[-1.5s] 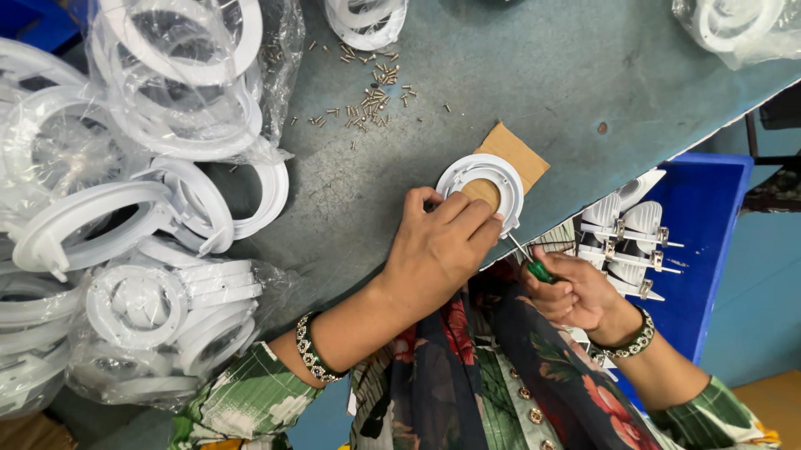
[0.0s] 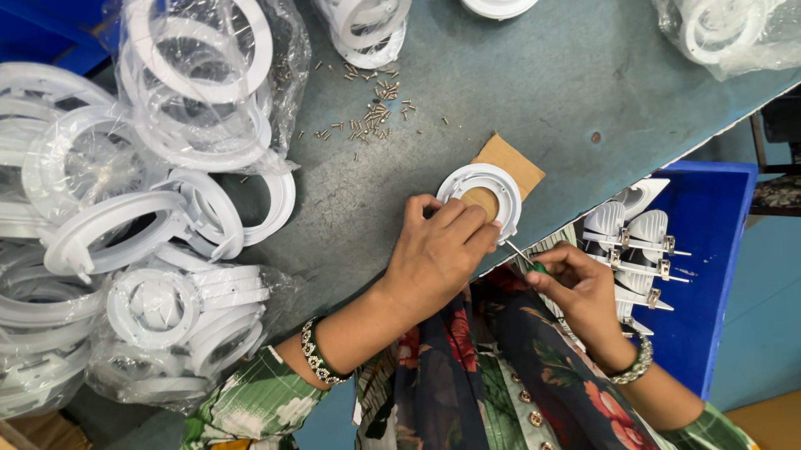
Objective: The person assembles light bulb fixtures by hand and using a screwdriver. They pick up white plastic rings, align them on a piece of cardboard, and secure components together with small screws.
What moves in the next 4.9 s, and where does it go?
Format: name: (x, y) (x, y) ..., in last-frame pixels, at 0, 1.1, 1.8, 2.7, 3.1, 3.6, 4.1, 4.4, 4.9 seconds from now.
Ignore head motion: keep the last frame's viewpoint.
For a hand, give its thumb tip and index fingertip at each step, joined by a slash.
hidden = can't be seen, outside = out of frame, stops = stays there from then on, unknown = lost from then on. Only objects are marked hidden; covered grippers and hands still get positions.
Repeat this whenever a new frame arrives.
white plastic ring fixture: (479, 205) (495, 178) (496, 172) (485, 183) (481, 183) stops
green-handled screwdriver: (533, 264) (533, 243) (534, 241) (539, 242) (525, 245) (530, 239) (536, 237) (525, 239) (534, 241)
left hand: (491, 249)/(498, 226) (506, 228)/(512, 206) (508, 221)/(514, 199) (499, 229)/(507, 208) (495, 227)/(501, 210) stops
right hand: (532, 274)/(534, 265) (529, 256)/(527, 249) (543, 224)/(526, 254) (533, 251)/(541, 236) (541, 247)/(523, 263) (531, 244)/(527, 242) (534, 247)/(528, 240) (532, 242)/(517, 249) (534, 253)/(535, 238)

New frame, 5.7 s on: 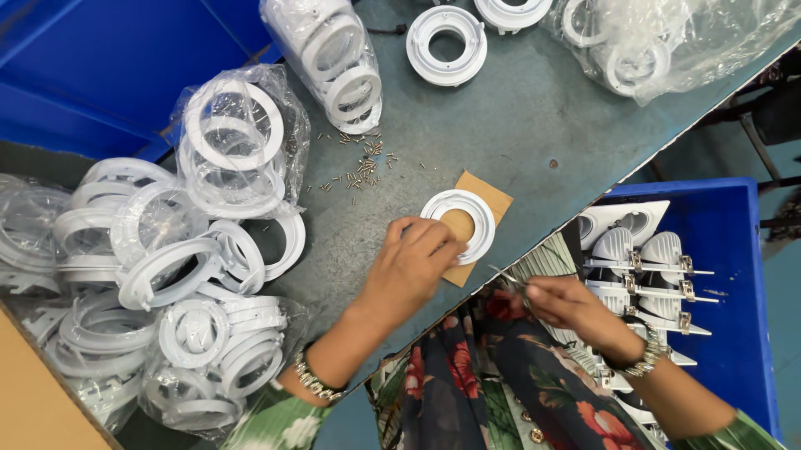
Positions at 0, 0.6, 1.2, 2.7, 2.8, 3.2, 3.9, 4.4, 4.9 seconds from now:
green-handled screwdriver: (521, 286) (524, 281) (504, 280) (517, 281) (518, 277) (511, 277) (512, 276) (520, 276) (518, 288)
left hand: (451, 264)/(461, 250) (474, 270)/(471, 240) (464, 261)/(461, 237) (482, 258)/(478, 240) (483, 258)/(479, 239) (481, 262)/(477, 244) (483, 261)/(478, 243) (483, 261)/(479, 241) (476, 267)/(469, 247)
right hand: (533, 286)/(520, 310) (533, 293)/(524, 278) (508, 289)/(506, 279) (526, 269)/(521, 277) (516, 286)/(523, 280) (518, 272)/(511, 282) (518, 277)/(510, 280) (514, 284)/(519, 265) (527, 276)/(517, 297)

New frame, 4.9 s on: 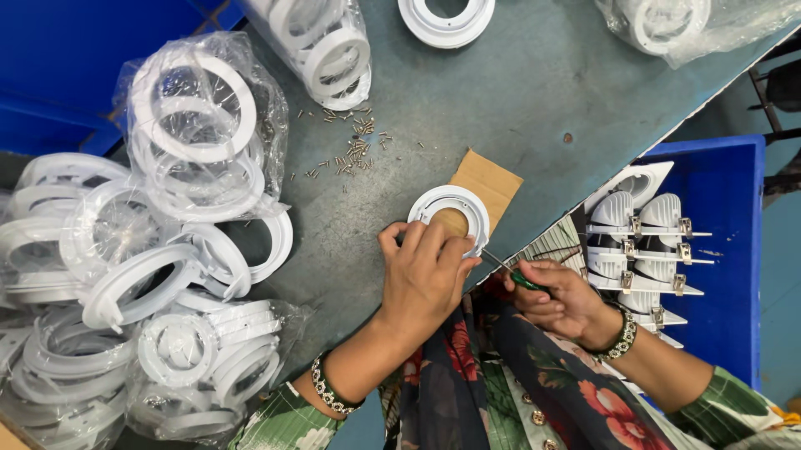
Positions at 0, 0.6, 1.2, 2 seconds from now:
white plastic ring fixture: (448, 225) (444, 226) (447, 237) (467, 208)
green-handled screwdriver: (517, 275) (514, 272) (507, 282) (522, 171)
left hand: (476, 261)/(469, 241) (472, 261)/(466, 242) (473, 273)/(465, 256) (417, 185)/(442, 181)
right hand: (527, 262)/(516, 284) (516, 278)/(511, 268) (513, 276)/(505, 300) (511, 185)/(489, 180)

